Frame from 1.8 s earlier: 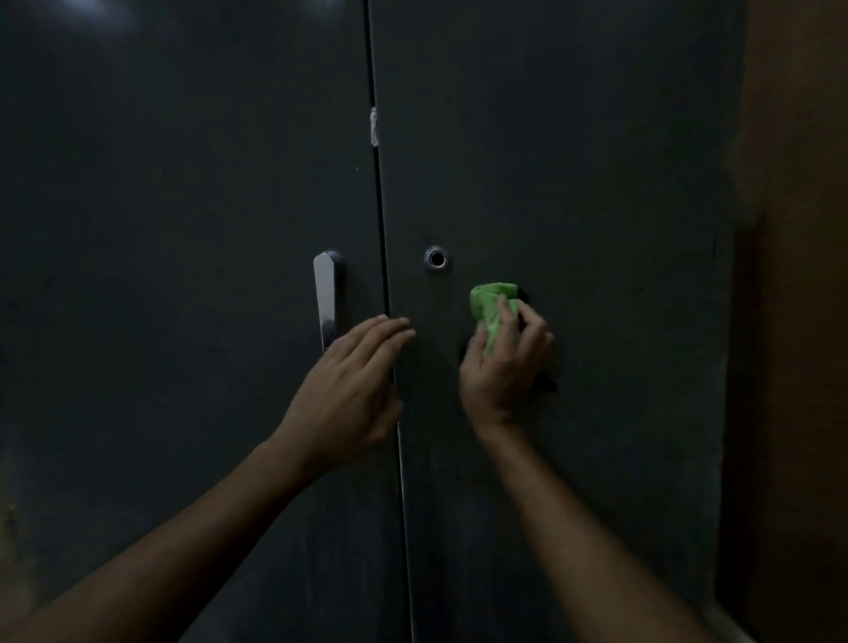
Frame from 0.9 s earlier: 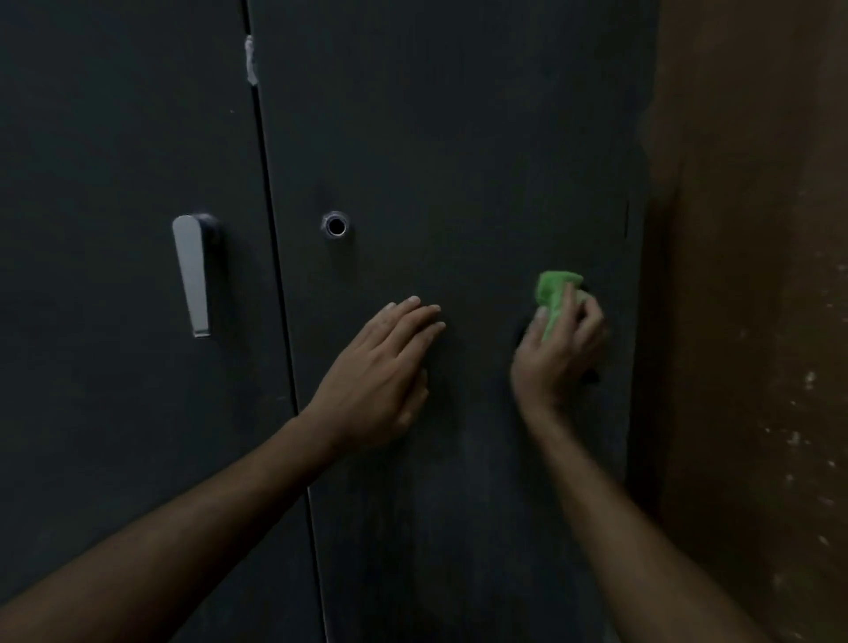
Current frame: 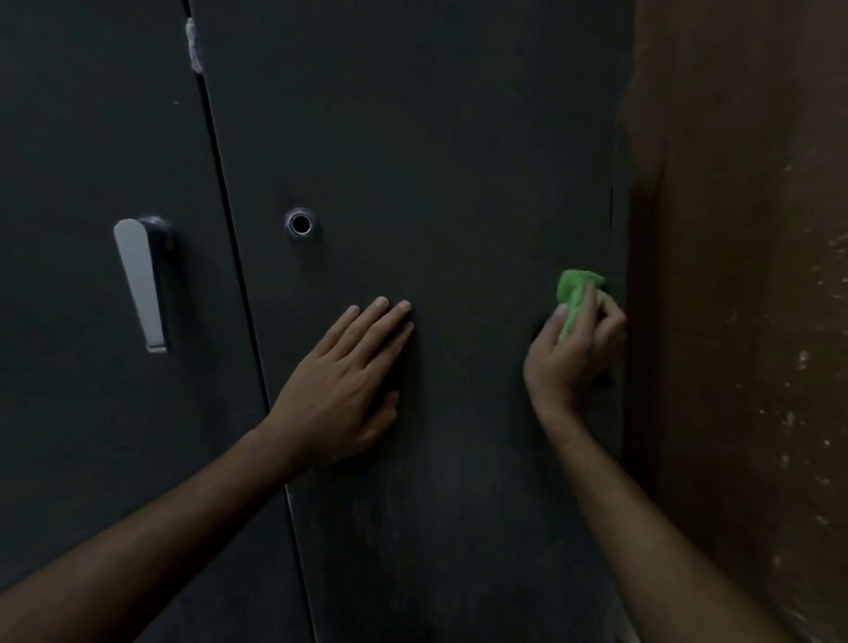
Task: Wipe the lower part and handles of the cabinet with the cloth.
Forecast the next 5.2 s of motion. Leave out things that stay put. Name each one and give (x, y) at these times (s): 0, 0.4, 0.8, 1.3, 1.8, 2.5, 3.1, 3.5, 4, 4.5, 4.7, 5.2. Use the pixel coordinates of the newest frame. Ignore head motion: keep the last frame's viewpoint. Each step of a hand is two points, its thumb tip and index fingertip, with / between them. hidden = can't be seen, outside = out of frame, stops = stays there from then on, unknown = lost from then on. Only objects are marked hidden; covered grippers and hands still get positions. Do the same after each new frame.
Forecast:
green and dark grey cloth: (578, 302) (564, 289) (469, 313) (326, 334) (285, 484) (426, 413) (481, 481) (542, 471) (613, 410) (546, 468) (587, 443) (524, 470)
left hand: (394, 390)/(402, 320) (392, 405)/(399, 336) (304, 435)/(298, 357) (243, 432)/(262, 356) (243, 457)/(254, 394) (312, 527)/(315, 451) (346, 504)/(328, 444) (348, 514)/(327, 450) (332, 504)/(321, 462) (343, 539)/(326, 482) (347, 550)/(327, 489) (346, 553)/(327, 491)
right hand: (561, 310)/(585, 289) (548, 295)/(575, 271) (448, 322)/(468, 293) (319, 364)/(316, 317) (296, 493)/(269, 474) (407, 424)/(429, 388) (480, 495)/(480, 453) (537, 482)/(551, 445) (603, 417)/(627, 402) (539, 477)/(554, 445) (575, 453)/(602, 432) (511, 485)/(531, 451)

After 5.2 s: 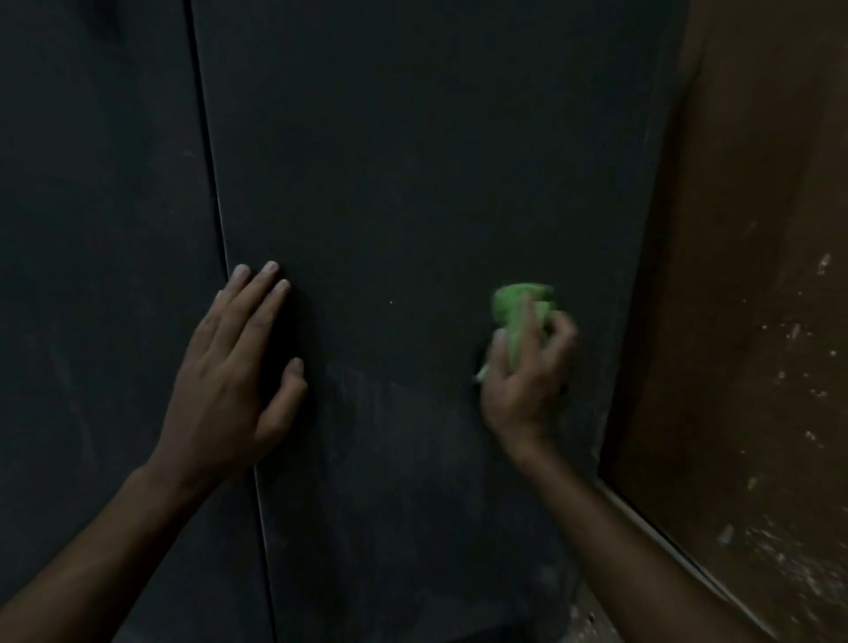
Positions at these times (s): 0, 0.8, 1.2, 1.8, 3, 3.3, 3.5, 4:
green and dark grey cloth: (521, 317) (393, 267) (309, 289) (319, 509) (585, 351) (611, 423) (597, 384) (591, 441)
left hand: (299, 357)/(282, 282) (215, 363)/(214, 281) (200, 362)/(209, 289) (282, 419)/(272, 347) (364, 464)/(367, 390) (373, 464)/(378, 393) (384, 470)/(391, 398) (389, 474)/(397, 405)
right hand: (503, 332)/(531, 297) (372, 288)/(391, 239) (302, 320)/(305, 260) (324, 519)/(302, 496) (577, 355)/(604, 329) (600, 419)/(615, 424) (593, 392)/(616, 385) (583, 443)/(606, 447)

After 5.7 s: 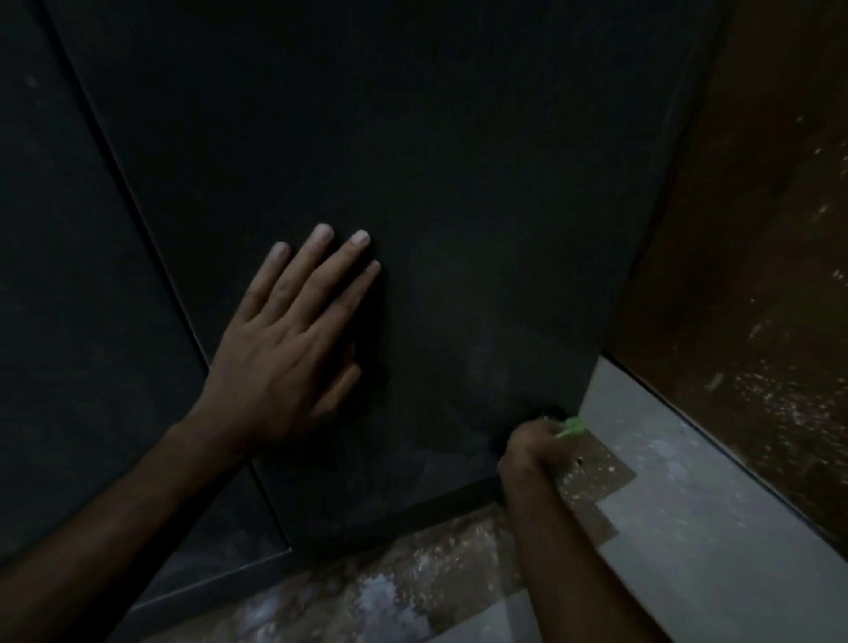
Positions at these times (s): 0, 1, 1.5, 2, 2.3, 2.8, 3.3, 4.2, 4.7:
green and dark grey cloth: hidden hidden hidden (523, 413) (567, 378) (557, 282) (517, 222) (452, 275) (417, 426)
left hand: (354, 347)/(364, 252) (345, 355)/(366, 266) (339, 363)/(364, 272) (341, 361)/(366, 270) (331, 375)/(358, 276) (332, 373)/(350, 273) (337, 346)/(343, 266) (279, 349)/(289, 269) (282, 360)/(293, 271)

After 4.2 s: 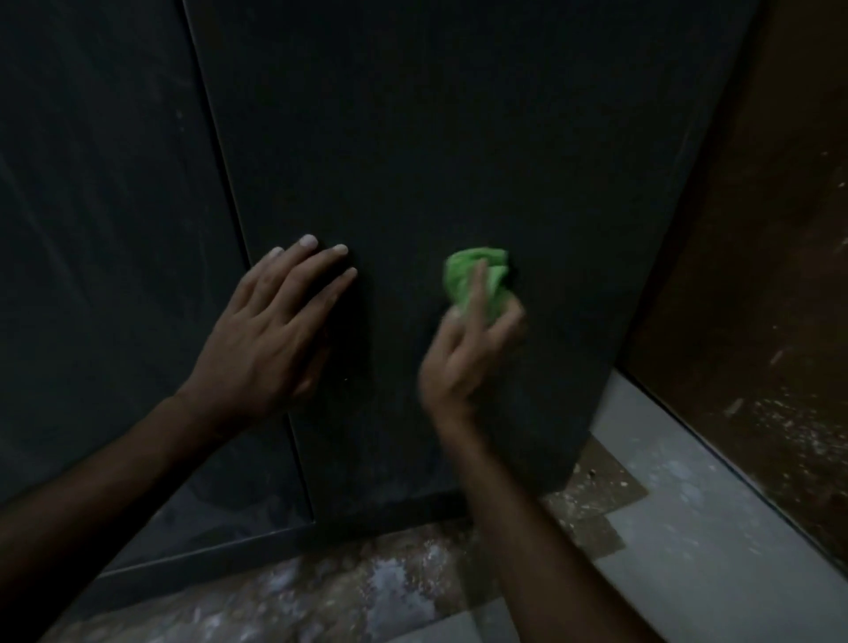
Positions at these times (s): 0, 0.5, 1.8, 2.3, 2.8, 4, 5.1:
green and dark grey cloth: (477, 280) (437, 415) hidden (540, 468) (485, 387) (342, 441) (318, 336)
left hand: (329, 329)/(342, 264) (331, 338)/(346, 266) (331, 387)/(345, 302) (337, 385)/(351, 298) (341, 372)/(352, 294) (237, 331)/(258, 259) (243, 317)/(218, 232)
right hand: (457, 308)/(484, 260) (430, 435)/(449, 396) unknown

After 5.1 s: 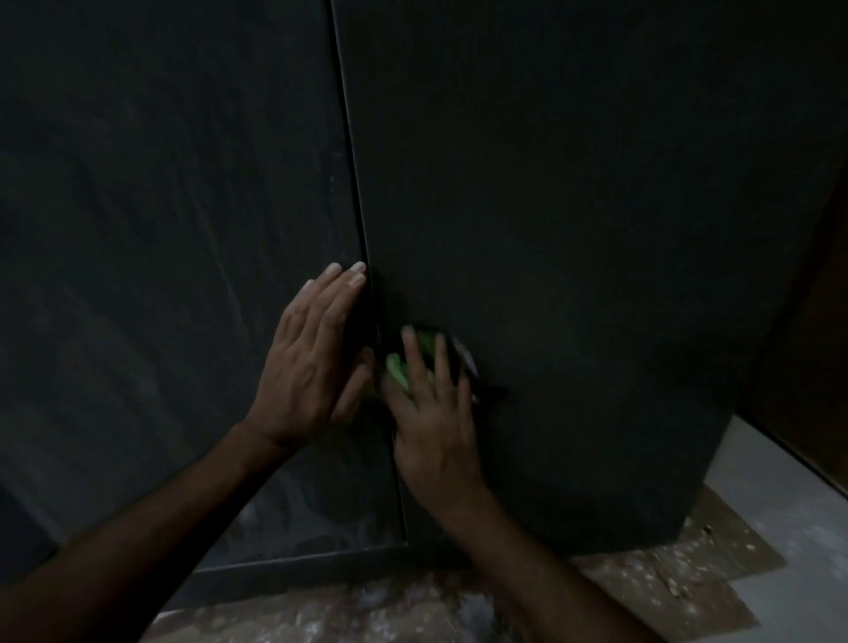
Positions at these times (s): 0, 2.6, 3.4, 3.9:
green and dark grey cloth: (424, 365) (415, 553) (426, 403) (369, 295)
left hand: (369, 347)/(353, 274) (340, 319)/(323, 245) (346, 320)/(328, 245) (307, 294)/(296, 226)
right hand: (401, 417)/(377, 363) (432, 548)/(437, 535) (415, 396)/(440, 389) (389, 324)/(354, 284)

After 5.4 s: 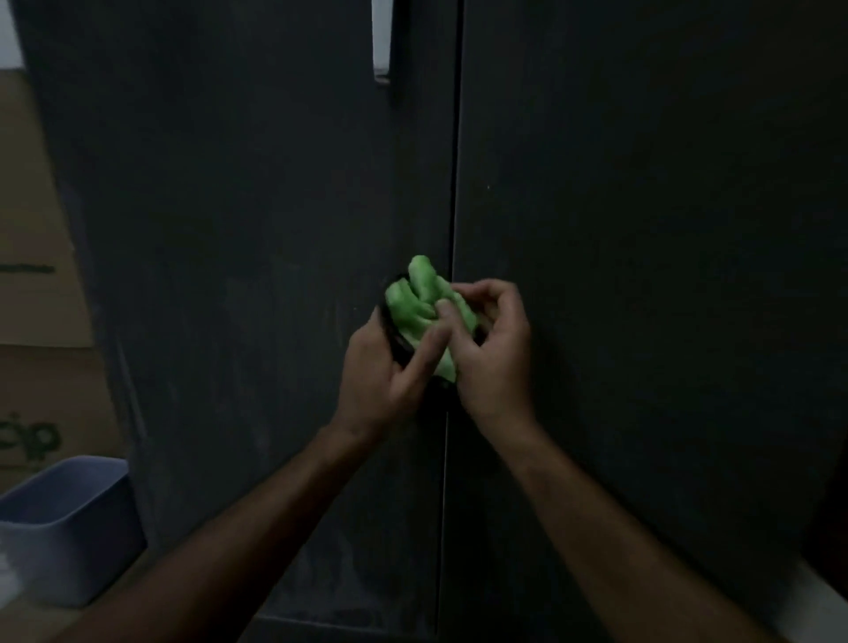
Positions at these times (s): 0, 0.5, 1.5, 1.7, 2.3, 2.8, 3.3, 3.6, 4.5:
green and dark grey cloth: (425, 316) (412, 282) (246, 223) (374, 304) (113, 251) (61, 233) (60, 211) (103, 313) (244, 414)
left hand: (439, 317)/(429, 314) (416, 297)/(407, 274) (265, 255)/(248, 230) (372, 327)/(371, 304) (145, 279)/(123, 262) (92, 229)/(70, 231) (100, 225)/(71, 219) (141, 342)/(120, 328) (249, 434)/(236, 412)
right hand: (449, 302)/(458, 291) (456, 327)/(436, 292) (447, 351)/(457, 308) (441, 350)/(456, 305) (434, 344)/(469, 298) (428, 341)/(469, 298) (425, 344)/(467, 298) stops

